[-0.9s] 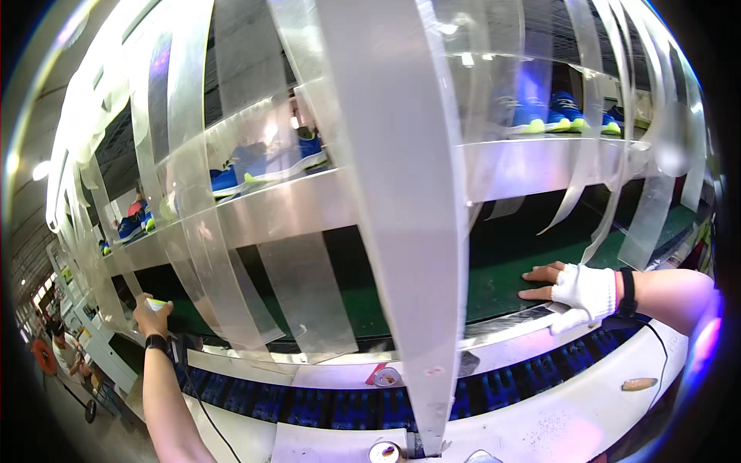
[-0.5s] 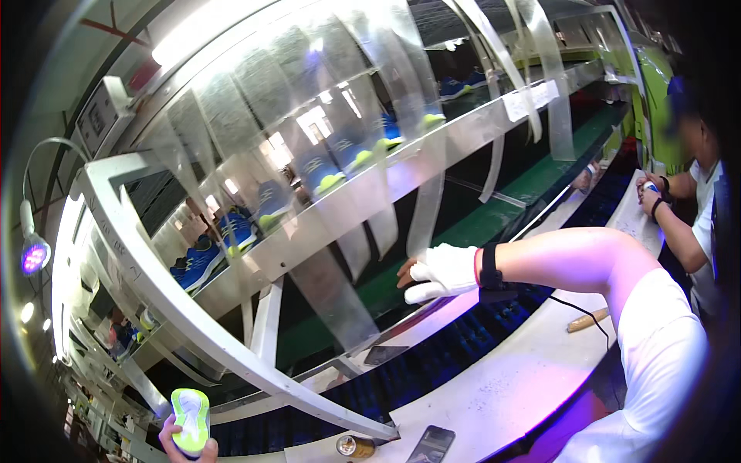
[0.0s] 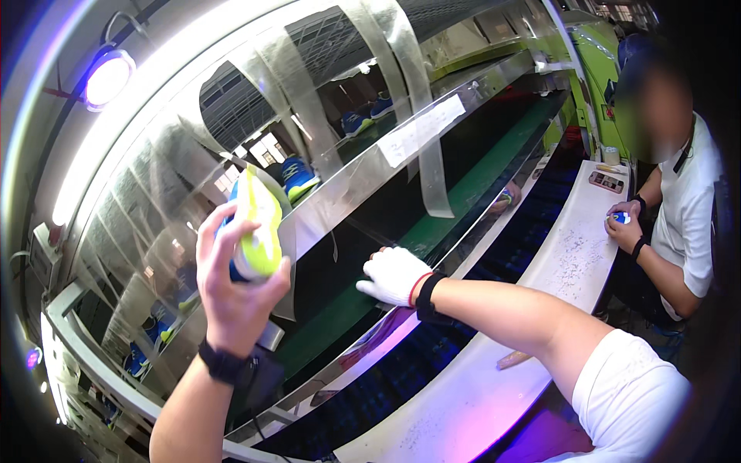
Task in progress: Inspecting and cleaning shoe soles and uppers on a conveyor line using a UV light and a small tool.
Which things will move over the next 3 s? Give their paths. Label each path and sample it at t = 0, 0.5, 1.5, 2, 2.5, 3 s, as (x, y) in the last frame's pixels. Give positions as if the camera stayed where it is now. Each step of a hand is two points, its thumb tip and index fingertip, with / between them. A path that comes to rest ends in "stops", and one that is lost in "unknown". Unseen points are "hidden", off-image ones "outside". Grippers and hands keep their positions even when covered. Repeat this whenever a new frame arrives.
left hand: (280, 264)/(255, 227) (304, 167)/(294, 148) outside outside (394, 399)/(398, 379) (459, 368)/(461, 363)
right hand: (364, 285)/(378, 274) (350, 283)/(360, 276) (362, 274)/(380, 263) (361, 270)/(379, 258) (352, 274)/(374, 269) (365, 260)/(386, 251)

